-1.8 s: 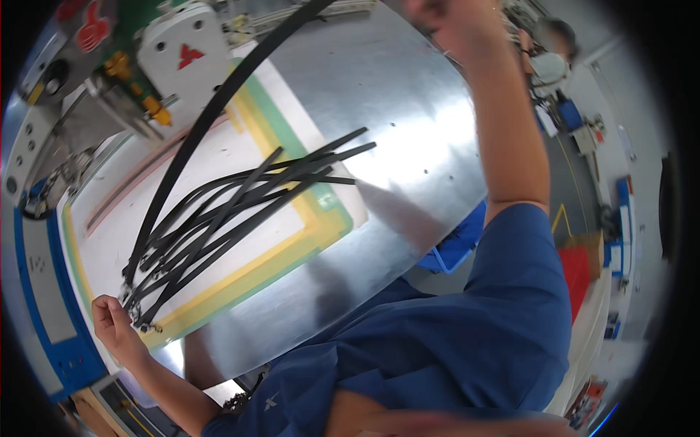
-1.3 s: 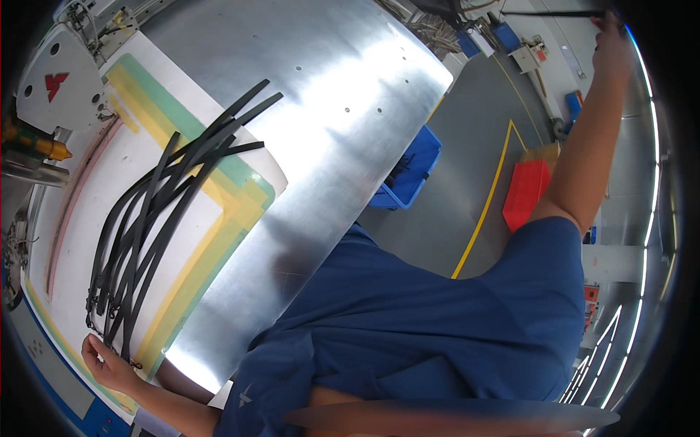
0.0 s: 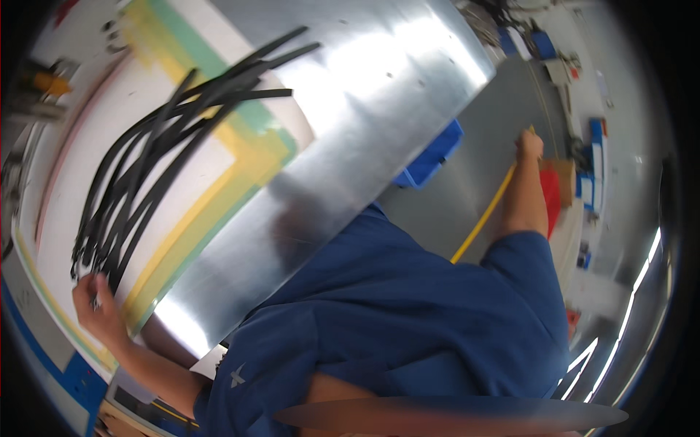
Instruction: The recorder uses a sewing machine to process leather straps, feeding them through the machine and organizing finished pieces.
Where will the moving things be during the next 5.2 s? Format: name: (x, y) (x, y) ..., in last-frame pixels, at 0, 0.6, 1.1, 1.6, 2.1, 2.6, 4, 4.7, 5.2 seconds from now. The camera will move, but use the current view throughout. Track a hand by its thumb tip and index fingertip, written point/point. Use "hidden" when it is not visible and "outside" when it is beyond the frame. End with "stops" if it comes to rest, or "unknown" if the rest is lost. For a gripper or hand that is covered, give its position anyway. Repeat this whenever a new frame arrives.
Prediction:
black leather strap with metal clasp: (139, 127) (139, 127) (149, 120) (164, 112) (159, 99) (179, 76) (210, 36) (237, 7) (165, 58)
left hand: (99, 277)/(92, 276) (103, 261)/(93, 262) (92, 265)/(84, 259) (91, 231)/(89, 229) (60, 215)/(73, 217) (86, 171)/(94, 177) (96, 175)/(83, 155) (99, 168)/(87, 149) (94, 171)/(82, 150)
right hand: (524, 133)/(523, 138) (502, 64)/(501, 64) (454, 50)/(455, 48) (207, 145)/(184, 119) (140, 134)/(133, 120) (135, 106)/(123, 93) (112, 120)/(94, 138) (92, 136)/(100, 110) (160, 52)/(174, 24)

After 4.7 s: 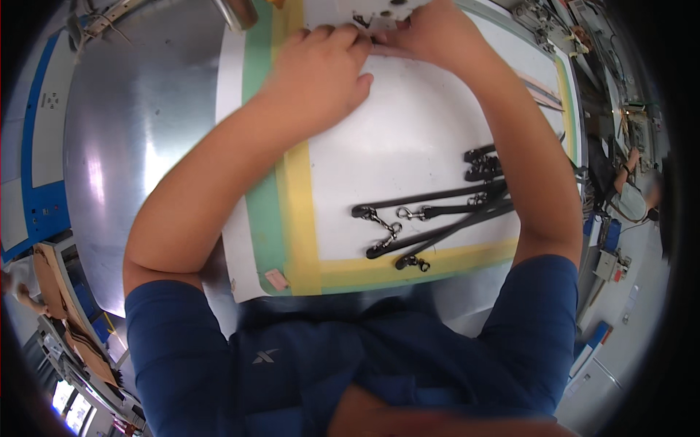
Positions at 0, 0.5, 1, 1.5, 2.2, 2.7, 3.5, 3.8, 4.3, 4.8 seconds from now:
black leather strap with metal clasp: (538, 99) (438, 50) (458, 54) (467, 61) (460, 57) (472, 61) stops
left hand: (361, 77)/(364, 40) (350, 71)/(358, 34) (342, 69)/(354, 30) (348, 75)/(356, 37) (365, 76)/(365, 33) (363, 85)/(360, 47) (349, 79)/(346, 42) (349, 84)/(346, 40) (355, 83)/(350, 38) (354, 83)/(350, 36)
right hand: (382, 39)/(407, 29) (491, 66)/(515, 63) (543, 94)/(565, 101) (562, 109)/(564, 106) (520, 79)/(522, 79) (408, 76)/(399, 50) (410, 74)/(398, 52) (406, 77)/(393, 49) (409, 76)/(400, 55) (415, 78)/(402, 50)

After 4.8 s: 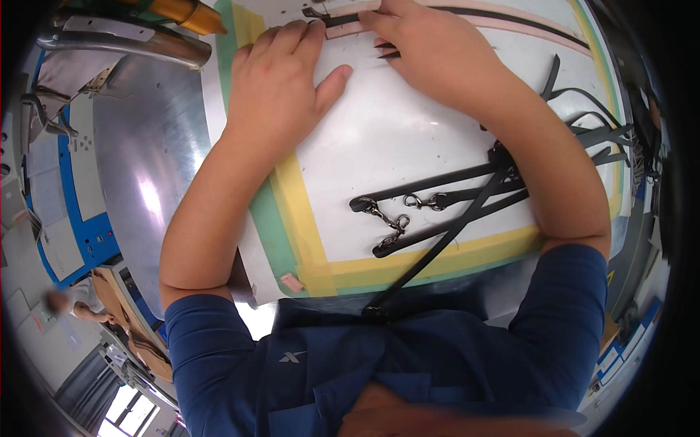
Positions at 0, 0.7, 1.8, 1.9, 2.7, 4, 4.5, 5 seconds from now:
black leather strap with metal clasp: (465, 12) (467, 12) (438, 10) (431, 9) (451, 13) (457, 12) (408, 13) (411, 13)
black leather strap with metal clasp: (476, 205) (476, 205) (476, 205) (476, 205) (484, 205) (495, 172) (489, 171) (492, 164)
small black thread snips: (388, 50) (387, 46) (452, 28) (451, 29) (471, 32) hidden hidden hidden
left hand: (340, 71)/(319, 24) (346, 63)/(321, 23) (362, 57)/(337, 20) (364, 57)/(339, 20) (403, 61)/(369, 17) (457, 68)/(413, 14) (496, 76)/(457, 13) (506, 74)/(466, 15)
right hand: (402, 49)/(381, 21) (397, 44)/(382, 24) (461, 31)/(439, 13) (462, 31)/(441, 13) (487, 33)/(460, 15) (544, 46)/(523, 30) (527, 50)/(508, 23) (534, 47)/(518, 29)

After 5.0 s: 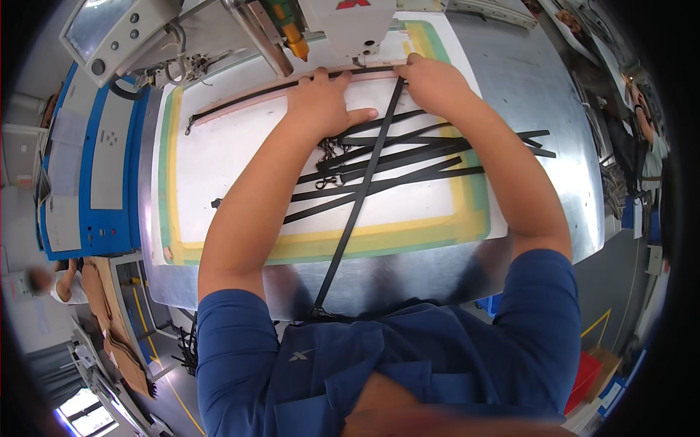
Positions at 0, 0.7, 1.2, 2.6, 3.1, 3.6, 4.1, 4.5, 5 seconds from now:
black leather strap with metal clasp: (363, 191) (358, 192) (348, 196) (360, 217) (327, 233) stops
bunch of black leather straps with clasps: (394, 158) (394, 158) (394, 158) (390, 165) (366, 169) stops
small black thread snips: hidden hidden hidden hidden (392, 40) (422, 45) (420, 50) (419, 55) (417, 61)
left hand: (373, 115)/(345, 75) (375, 115)/(351, 73) (375, 167)/(346, 141) (271, 224)/(261, 163) (290, 115)/(276, 90) stops
right hand: (414, 85)/(401, 73) (397, 91)/(383, 72) (400, 93)/(393, 85) (465, 152)/(457, 142) (373, 57)/(376, 55) (413, 62)/(417, 61) (393, 58)/(404, 50) (393, 68)/(409, 53) (411, 69)/(406, 51)

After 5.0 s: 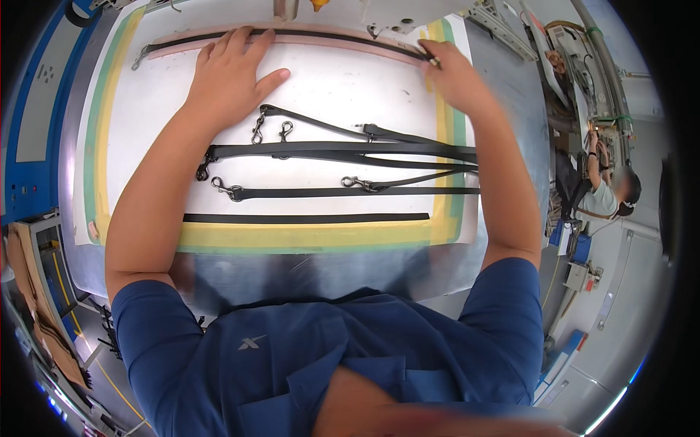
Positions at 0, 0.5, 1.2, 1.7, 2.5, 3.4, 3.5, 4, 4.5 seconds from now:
black leather strap with metal clasp: (287, 32) (285, 32) (284, 32) (282, 29) (295, 37) (435, 66) stops
black leather strap with metal clasp: (297, 219) (297, 219) (297, 219) (297, 219) (297, 219) (278, 260) (279, 254) (333, 223) (376, 167)
bunch of black leather straps with clasps: (366, 153) (366, 153) (366, 153) (366, 153) (366, 153) (366, 153) (366, 153) (395, 170) (393, 161)
small black thread snips: (430, 57) (416, 53) (436, 42) (423, 67) (433, 67) (426, 116) hidden hidden hidden
left hand: (277, 70)/(268, 33) (282, 70)/(271, 31) (283, 67)/(273, 30) (286, 68)/(272, 30) (278, 40)/(274, 36) (194, 266)/(188, 214) (179, 267)/(166, 229) (237, 227)/(233, 224) (279, 202)/(285, 171)
right hand: (422, 62)/(421, 43) (414, 62)/(414, 41) (428, 46)/(430, 35) (429, 72)/(416, 54) (426, 68)/(422, 56) (413, 126)/(419, 118) (436, 123)/(443, 112) (371, 130)/(374, 106) (478, 192)/(479, 182)

